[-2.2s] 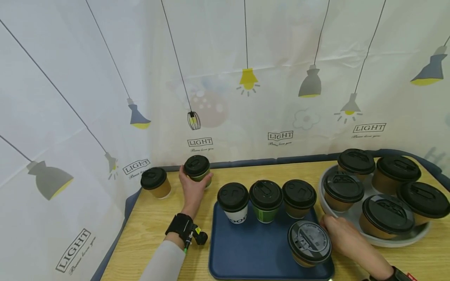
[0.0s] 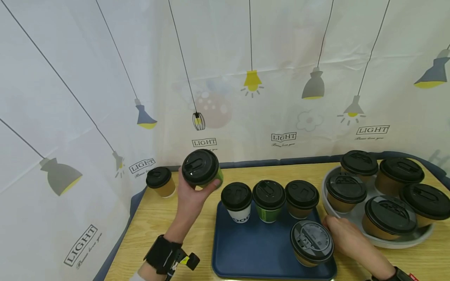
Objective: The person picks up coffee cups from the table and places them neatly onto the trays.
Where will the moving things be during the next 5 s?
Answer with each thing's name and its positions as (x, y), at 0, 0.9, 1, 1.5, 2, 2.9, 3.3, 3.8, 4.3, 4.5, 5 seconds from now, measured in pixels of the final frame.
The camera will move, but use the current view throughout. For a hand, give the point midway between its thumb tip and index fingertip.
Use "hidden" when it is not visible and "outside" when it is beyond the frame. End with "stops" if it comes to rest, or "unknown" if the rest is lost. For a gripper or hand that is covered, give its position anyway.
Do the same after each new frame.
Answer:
green coffee cup with black lid: (202, 169) (235, 197) (239, 202) (257, 220) (264, 233) (267, 237) stops
left hand: (209, 169) (240, 195) (245, 199) (259, 215) (267, 226) (266, 228) (235, 214) (189, 184) (164, 177) stops

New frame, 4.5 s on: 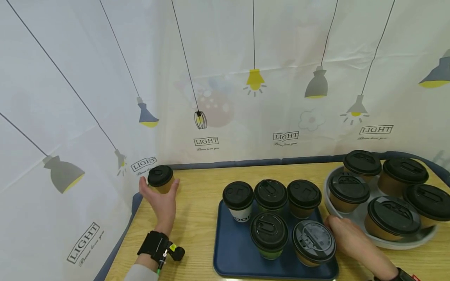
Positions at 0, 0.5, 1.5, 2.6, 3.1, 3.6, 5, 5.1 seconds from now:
brown coffee cup with black lid: (162, 180) (162, 179) (165, 179) (192, 180) (205, 195) (220, 221) (232, 236) (232, 236)
left hand: (164, 175) (163, 178) (170, 178) (198, 180) (211, 195) (224, 216) (229, 232) (224, 227)

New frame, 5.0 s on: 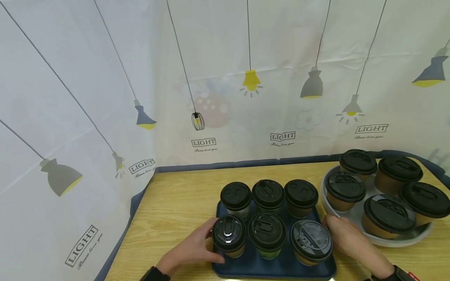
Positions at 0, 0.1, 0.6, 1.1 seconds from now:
green coffee cup with black lid: (267, 236) (267, 236) (267, 236) (247, 214)
brown coffee cup with black lid: (230, 237) (230, 237) (230, 237) (214, 215)
dark blue rectangular tray: (273, 238) (273, 238) (272, 237) (252, 218)
left hand: (228, 232) (222, 228) (217, 224) (206, 208)
right hand: (320, 227) (321, 226) (322, 234) (301, 214)

